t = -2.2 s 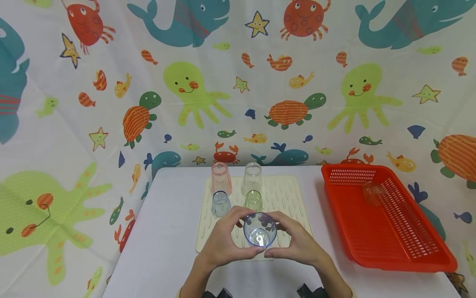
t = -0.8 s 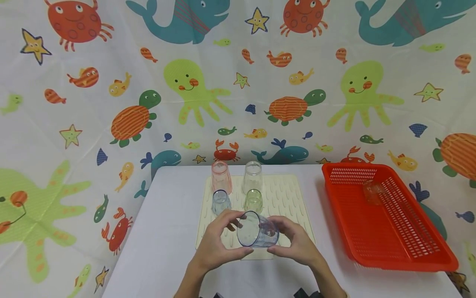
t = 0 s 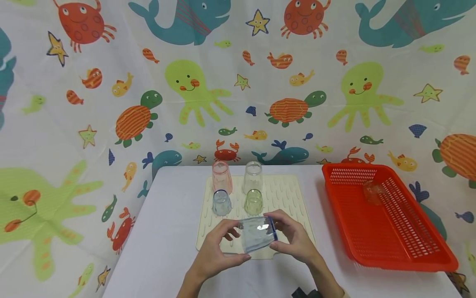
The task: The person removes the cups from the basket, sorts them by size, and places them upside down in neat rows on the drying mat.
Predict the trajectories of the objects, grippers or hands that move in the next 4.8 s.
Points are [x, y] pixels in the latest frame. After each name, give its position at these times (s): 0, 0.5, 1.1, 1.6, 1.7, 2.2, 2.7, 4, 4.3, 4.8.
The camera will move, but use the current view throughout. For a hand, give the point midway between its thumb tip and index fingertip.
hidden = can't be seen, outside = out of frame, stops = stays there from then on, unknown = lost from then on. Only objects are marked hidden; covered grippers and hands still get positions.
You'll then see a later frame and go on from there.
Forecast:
clear blue cup: [257, 233] [252, 233] [242, 225] [237, 217] [236, 216] [226, 220] [223, 221] [218, 222] stops
left hand: [242, 240] [241, 242] [225, 235] [206, 239] [204, 240] [200, 242] unknown
right hand: [262, 229] [257, 228] [242, 218] [234, 210] [232, 210] [221, 212] [217, 215] stops

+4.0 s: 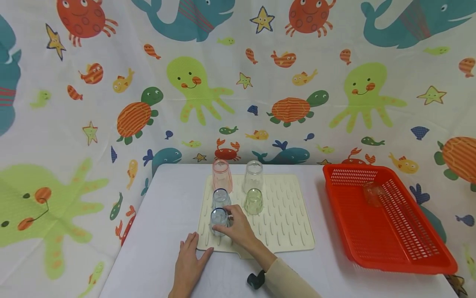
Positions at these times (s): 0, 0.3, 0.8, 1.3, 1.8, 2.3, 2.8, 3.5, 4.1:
right hand: [213, 218] [213, 219] [215, 217] [221, 210] [229, 203] [241, 194] [260, 184] [294, 169] [331, 160]

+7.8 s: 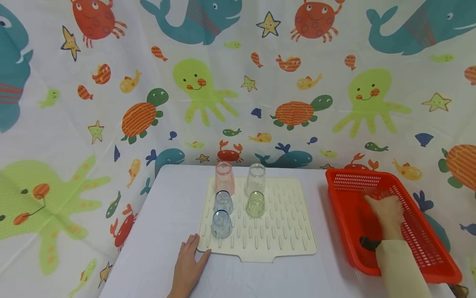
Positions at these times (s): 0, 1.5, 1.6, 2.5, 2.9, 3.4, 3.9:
clear green cup: [376, 197] [369, 180] [368, 179] [343, 181] [329, 188] [313, 199] [298, 207]
right hand: [378, 199] [368, 181] [367, 179] [344, 181] [327, 190] [311, 202] [294, 210]

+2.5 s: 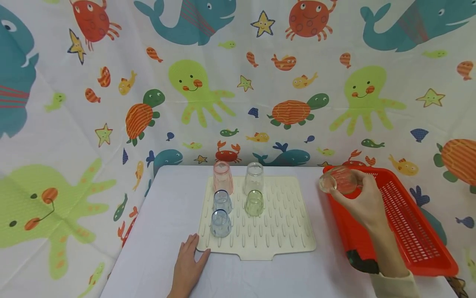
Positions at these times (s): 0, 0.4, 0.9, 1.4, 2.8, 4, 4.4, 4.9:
clear green cup: [338, 181] [322, 189] [307, 200] [291, 208] [275, 219] [265, 230] [266, 234] [264, 235]
right hand: [339, 181] [322, 190] [306, 202] [290, 211] [272, 221] [263, 232] [263, 236] [264, 237]

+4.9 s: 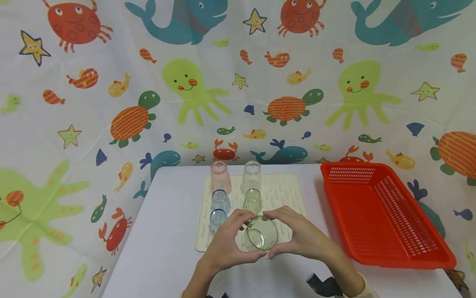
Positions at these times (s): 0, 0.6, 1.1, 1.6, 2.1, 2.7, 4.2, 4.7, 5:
clear green cup: [260, 233] [261, 230] [260, 231] [257, 234] [260, 234] [256, 233] [258, 220] [255, 220] [254, 221]
left hand: [259, 236] [258, 233] [257, 233] [248, 236] [244, 234] [244, 237] [209, 245] [204, 244] [203, 244]
right hand: [260, 236] [254, 239] [251, 240] [261, 238] [265, 235] [260, 229] [254, 213] [249, 215] [248, 217]

